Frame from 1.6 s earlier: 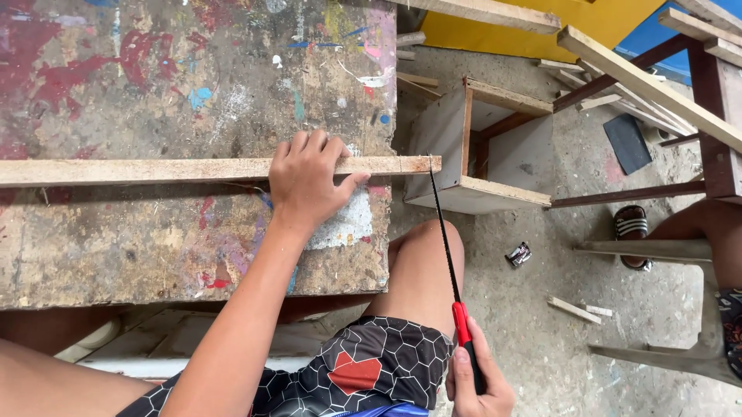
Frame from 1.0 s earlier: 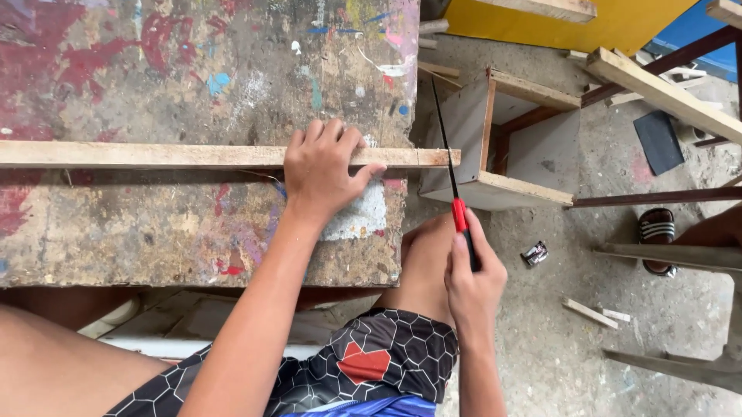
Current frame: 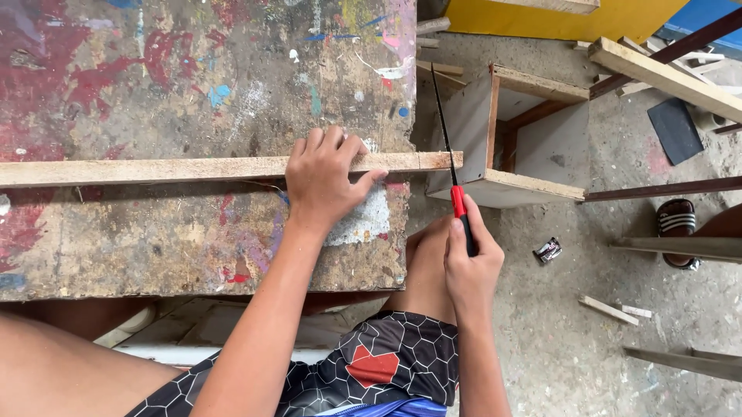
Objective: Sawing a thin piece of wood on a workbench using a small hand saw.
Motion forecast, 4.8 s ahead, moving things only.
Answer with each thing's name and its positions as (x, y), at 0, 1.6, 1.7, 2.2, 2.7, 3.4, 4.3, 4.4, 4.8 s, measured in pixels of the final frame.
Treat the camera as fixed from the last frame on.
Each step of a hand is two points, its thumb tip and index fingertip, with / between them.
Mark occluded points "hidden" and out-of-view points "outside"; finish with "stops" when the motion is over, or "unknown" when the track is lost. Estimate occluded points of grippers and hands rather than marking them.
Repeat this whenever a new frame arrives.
small hand saw with red and black handle: (451, 162) hidden (487, 280) (496, 279) (479, 287) (450, 152) (452, 166) (449, 155) (469, 243)

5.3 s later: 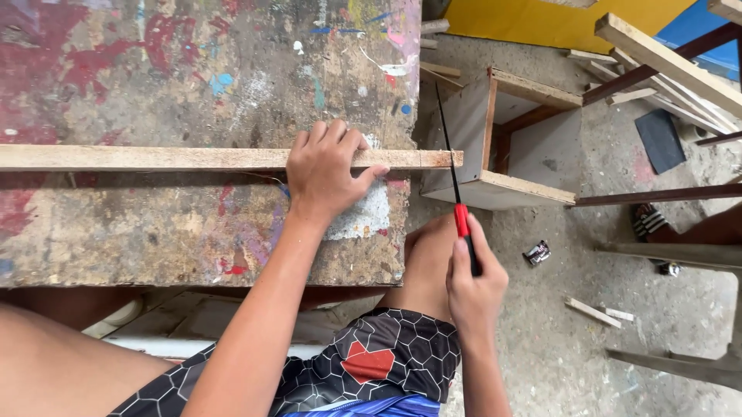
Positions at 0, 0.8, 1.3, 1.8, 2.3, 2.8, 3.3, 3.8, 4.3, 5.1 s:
small hand saw with red and black handle: (454, 182) (465, 255) (451, 159) (463, 246) (464, 256) (448, 144) (465, 241) (466, 258) (448, 139) (466, 222)
long thin pale wooden strip: (232, 159) (251, 157) (236, 160) (238, 156) (229, 157) (220, 159) (219, 157) (220, 157) (215, 159) (226, 158)
right hand: (458, 244)/(466, 215) (473, 332)/(481, 301) (452, 228)/(463, 200) (468, 323)/(479, 290) (470, 329)/(480, 301) (454, 204)/(460, 177) (472, 311)/(481, 280) (475, 329)/(482, 299) (449, 201)/(458, 175) (471, 296)/(484, 267)

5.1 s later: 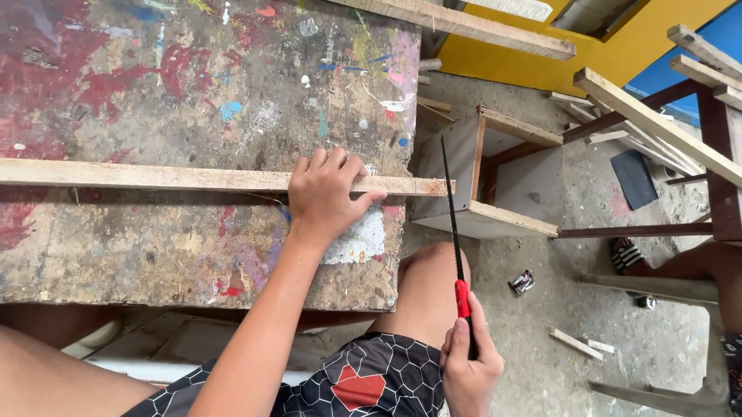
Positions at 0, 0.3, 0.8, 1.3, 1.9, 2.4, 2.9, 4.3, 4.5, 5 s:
small hand saw with red and black handle: (457, 250) (460, 269) (463, 303) (450, 195) (462, 270) (462, 280) (444, 186) (444, 178) (448, 219) (453, 243)
long thin pale wooden strip: (230, 180) (227, 179) (229, 181) (212, 182) (224, 179) stops
right hand: (461, 322)/(473, 294) (465, 342)/(475, 313) (471, 375)/(477, 344) (453, 247)/(463, 221) (471, 343)/(480, 314) (472, 351)/(480, 323) (450, 245)/(452, 221) (447, 238)/(453, 213) (453, 283)/(459, 253) (458, 308)/(464, 277)

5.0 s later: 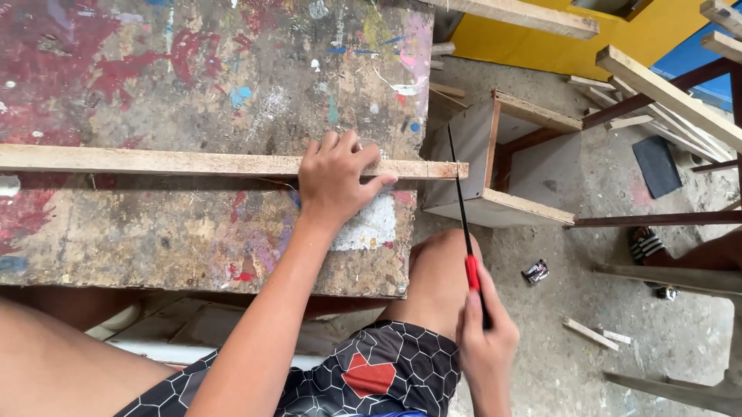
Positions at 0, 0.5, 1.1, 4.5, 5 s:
small hand saw with red and black handle: (466, 229) (457, 172) (456, 176) (455, 201) (464, 211)
long thin pale wooden strip: (235, 164) (232, 164) (226, 161) (224, 159) (256, 165)
right hand: (471, 295)/(477, 264) (465, 230)/(465, 206) (462, 236)/(471, 207) (457, 275)/(469, 245) (474, 278)/(483, 247)

